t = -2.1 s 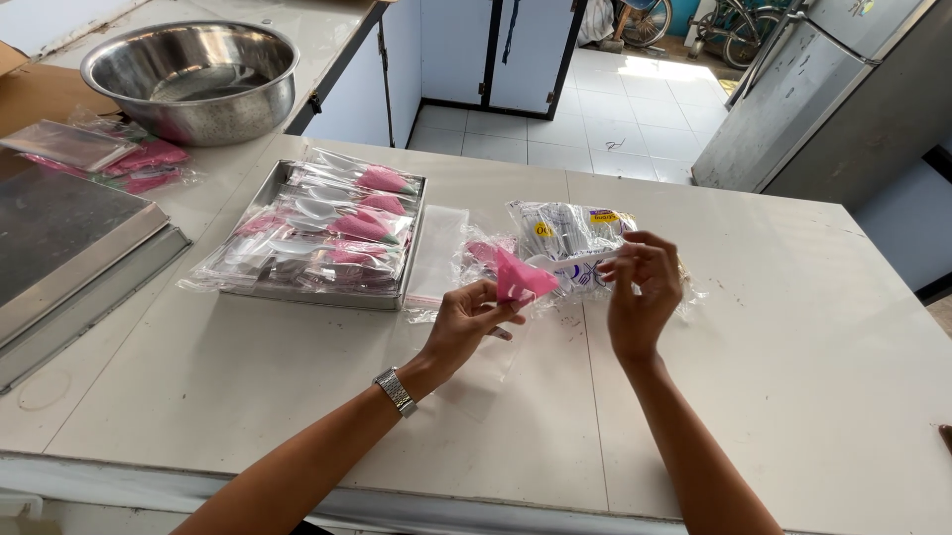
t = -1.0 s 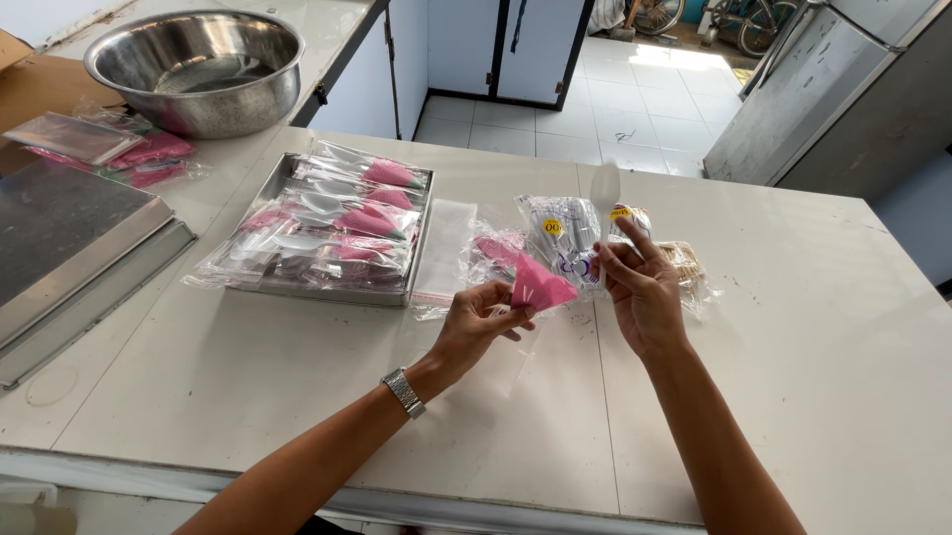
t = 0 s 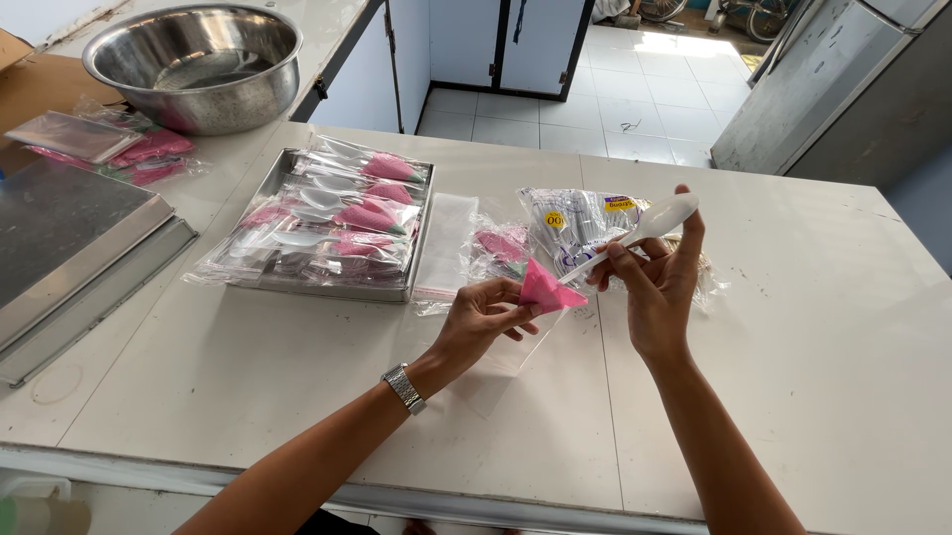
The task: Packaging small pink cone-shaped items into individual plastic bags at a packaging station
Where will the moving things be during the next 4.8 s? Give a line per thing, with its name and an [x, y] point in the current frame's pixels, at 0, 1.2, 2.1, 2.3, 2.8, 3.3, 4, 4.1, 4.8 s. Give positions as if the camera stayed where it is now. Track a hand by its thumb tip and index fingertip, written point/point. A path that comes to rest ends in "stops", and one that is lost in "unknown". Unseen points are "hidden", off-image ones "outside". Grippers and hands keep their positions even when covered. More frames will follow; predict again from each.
pink folded paper cone: [546, 291] [545, 293] [549, 296] [550, 297] [548, 299] [542, 298] [524, 309] [524, 312] [516, 343]
white plastic spoon: [631, 238] [632, 244] [625, 245] [615, 247] [588, 255] [583, 265] [558, 277] [556, 274] [531, 293]
clear narrow plastic bag: [518, 339] [517, 342] [517, 348] [518, 349] [519, 346] [514, 352] [510, 365] stops
right hand: [618, 249]/[683, 192] [643, 243]/[694, 203] [631, 244]/[674, 202] [617, 247]/[654, 205] [596, 250]/[604, 228] [605, 246]/[606, 232] [581, 256]/[582, 245] [578, 258]/[578, 244] [555, 269]/[547, 255]

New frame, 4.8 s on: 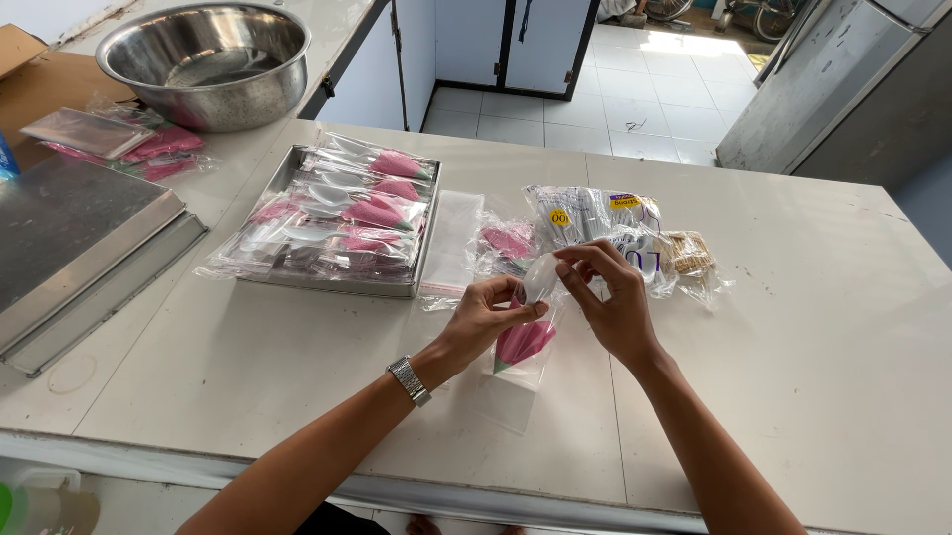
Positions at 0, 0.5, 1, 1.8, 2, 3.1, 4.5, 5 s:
pink folded paper cone: [522, 339] [508, 369] [523, 366] [513, 370] [515, 370] [502, 396] [516, 326] [565, 306]
white plastic spoon: [537, 290] [519, 315] [533, 305] [522, 311] [523, 309] [536, 344] [534, 276] [549, 263]
clear narrow plastic bag: [519, 357] [511, 355] [527, 345] [519, 347] [522, 347] [514, 384] [523, 306] [556, 277]
left hand: [543, 309]/[537, 296] [541, 291]/[535, 283] [544, 308]/[542, 278] [541, 297]/[534, 280] [542, 298]/[535, 281] [561, 352]/[561, 326] [547, 305]/[541, 283] [549, 299]/[529, 254]
right hand: [562, 266]/[553, 252] [540, 284]/[533, 276] [567, 266]/[553, 255] [710, 280]/[708, 279] [708, 285]/[705, 281] [580, 310]/[582, 316] [577, 274]/[587, 232] [575, 275]/[570, 267]

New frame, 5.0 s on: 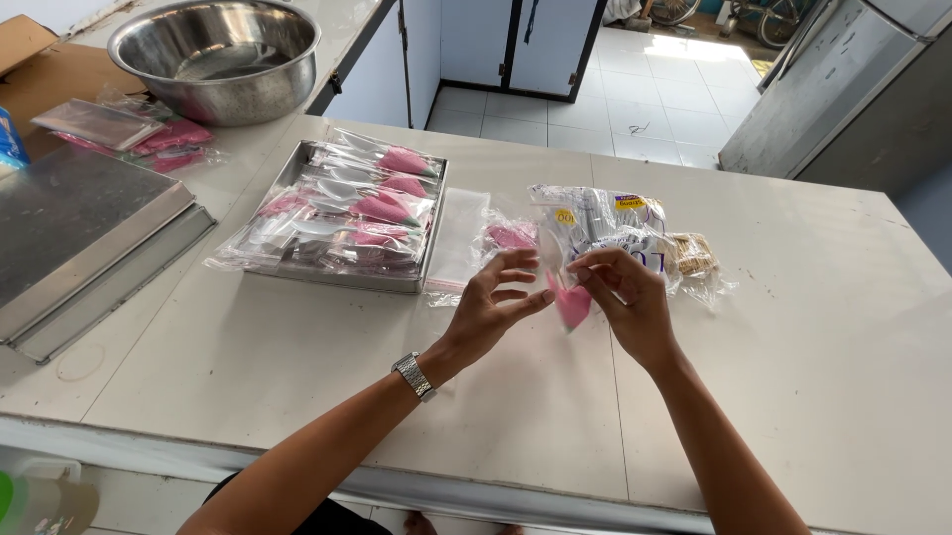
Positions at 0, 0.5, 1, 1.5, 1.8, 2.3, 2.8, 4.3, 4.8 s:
pink folded paper cone: [571, 303] [535, 297] [381, 127] [387, 181] [392, 181] [403, 185] stops
white plastic spoon: [556, 260] [523, 253] [326, 98] [342, 151] [348, 154] [351, 162] [354, 170] stops
clear narrow plastic bag: [564, 275] [525, 268] [344, 110] [358, 164] [365, 163] [371, 175] stops
clear narrow plastic bag: hidden hidden [436, 342] [436, 342] [436, 342] [436, 342] [436, 342] [551, 297] [570, 343]
left hand: [556, 296]/[536, 251] [522, 270]/[510, 240] [331, 93]/[268, 64] [352, 154]/[288, 107] [363, 158]/[306, 106] [383, 169]/[369, 143] [447, 249]/[437, 246] [548, 264]/[542, 257] [548, 286]/[554, 275]
right hand: [581, 274]/[577, 265] [549, 297]/[545, 291] [571, 280]/[554, 273] [570, 280]/[552, 274] [566, 284]/[549, 278] [564, 287]/[547, 285] [564, 285]/[548, 289] [597, 275]/[553, 270] [563, 291]/[561, 271]

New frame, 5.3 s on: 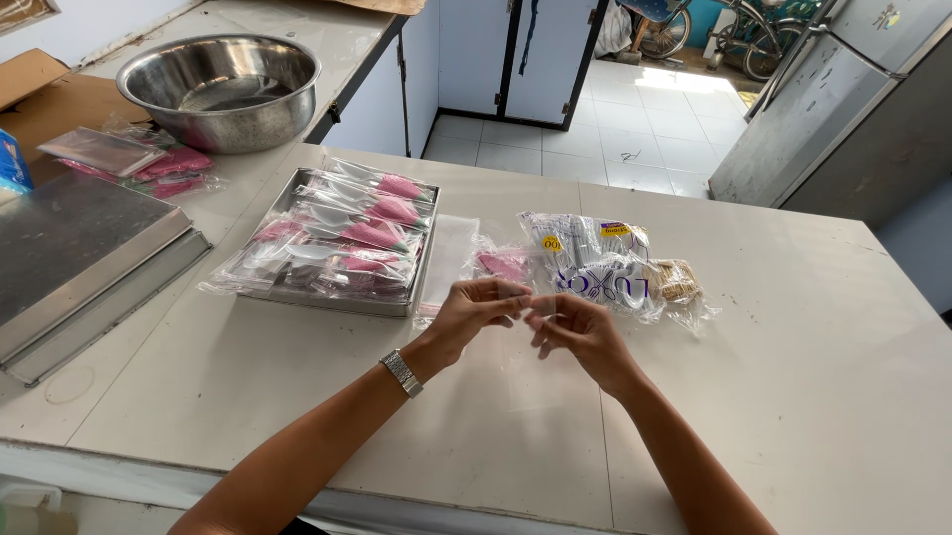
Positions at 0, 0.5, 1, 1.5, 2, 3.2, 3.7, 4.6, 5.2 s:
clear narrow plastic bag: [533, 330] [534, 286] [530, 311] [529, 303] [513, 334] [589, 414] [510, 451] [516, 442] [518, 448]
left hand: [528, 301]/[526, 290] [520, 293]/[518, 285] [530, 300]/[503, 286] [528, 296]/[532, 294] [518, 285]/[525, 277] [575, 393]/[561, 396] [567, 436]/[568, 440] stops
right hand: [532, 319]/[529, 311] [531, 330]/[532, 329] [535, 319]/[551, 322] [541, 312]/[557, 277] [521, 338]/[516, 335] [585, 287]/[566, 295] [518, 287]/[505, 280] [489, 266]/[493, 260] [509, 263]/[520, 274]

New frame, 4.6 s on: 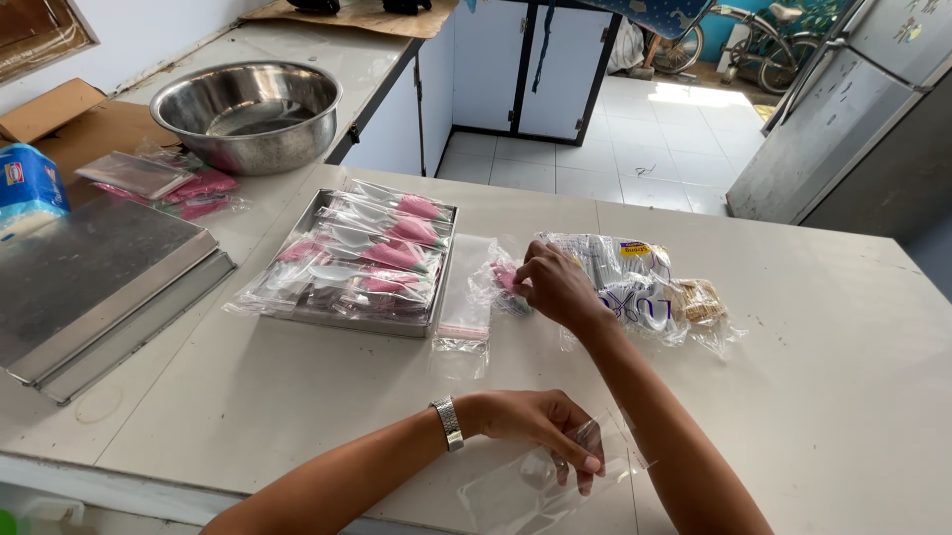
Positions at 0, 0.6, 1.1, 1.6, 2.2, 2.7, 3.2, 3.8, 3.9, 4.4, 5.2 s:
clear narrow plastic bag: [543, 479] [545, 485] [535, 478] [508, 363] [513, 362] [511, 358] [537, 387] [536, 398] [536, 399] [531, 386] [534, 378]
pink folded paper cone: hidden hidden hidden [522, 279] [522, 287] [517, 273] [632, 219] [573, 302] [569, 312] [569, 326] [552, 324]
clear packet of pink cones: [507, 282] [507, 284] [511, 284] [520, 290] [520, 296] [514, 305] [507, 299] stops
left hand: [593, 468]/[595, 478] [596, 472]/[593, 484] [585, 451]/[591, 459] [510, 287]/[516, 293] [513, 285]/[517, 288] [498, 280]/[502, 284] [557, 332]/[552, 323] [564, 349]/[553, 342] [560, 346]/[550, 340] [568, 364]/[556, 363] [567, 345]/[558, 343]
right hand: [510, 289]/[514, 283] [530, 286]/[541, 298] [529, 288]/[532, 285] [536, 296]/[547, 293] [542, 294]/[540, 289] [533, 287]/[532, 278] [614, 245]/[619, 229] [568, 314]/[571, 306] [567, 324]/[567, 321] [573, 338]/[561, 337] [571, 310]/[559, 319]

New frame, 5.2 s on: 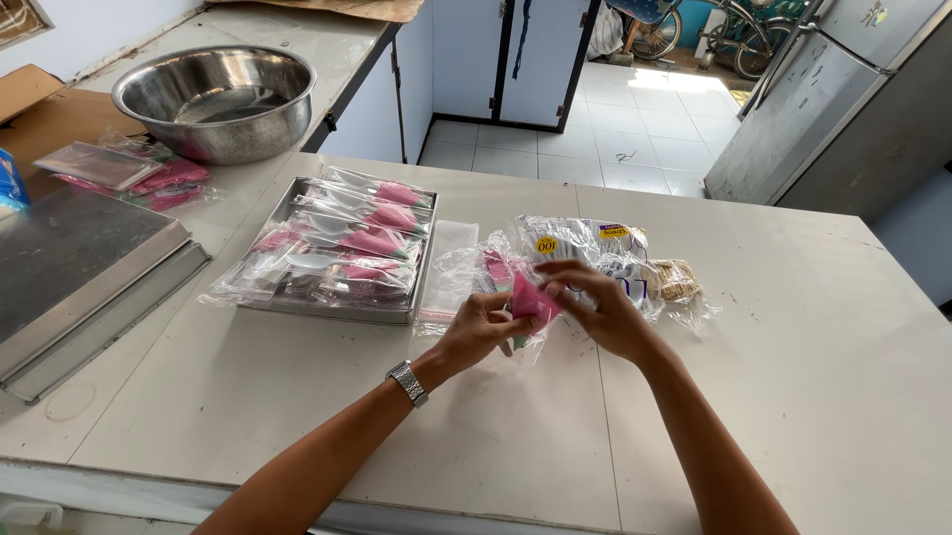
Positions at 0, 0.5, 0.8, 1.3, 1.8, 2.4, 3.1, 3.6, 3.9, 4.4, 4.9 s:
clear narrow plastic bag: [513, 357] [487, 354] [485, 355] [487, 362] [495, 357] [506, 367] [511, 363] [513, 387] [521, 370] [522, 371] [505, 385]
pink folded paper cone: [530, 303] [501, 273] [502, 272] [510, 282] [527, 291] [542, 314] [549, 320] [546, 315] [547, 322] [547, 324] [542, 315]
white plastic spoon: hidden hidden hidden hidden [607, 269] [635, 273] [608, 271] [567, 281] [606, 272] [604, 273] [562, 283]
left hand: [545, 323]/[536, 322] [512, 286]/[507, 290] [511, 287]/[507, 286] [522, 296]/[517, 295] [534, 309]/[531, 304] [546, 334]/[541, 324] [551, 340]/[545, 335] [548, 333]/[544, 331] [552, 343]/[546, 337] [549, 345]/[544, 340] [545, 330]/[539, 330]
right hand: [547, 288]/[536, 298] [567, 292]/[558, 304] [571, 295]/[564, 291] [559, 300]/[567, 301] [626, 251]/[631, 274] [680, 231]/[673, 229] [637, 237]/[628, 233] [584, 254]/[569, 254] [650, 231]/[631, 230] [641, 230]/[622, 231] [572, 263]/[573, 251]

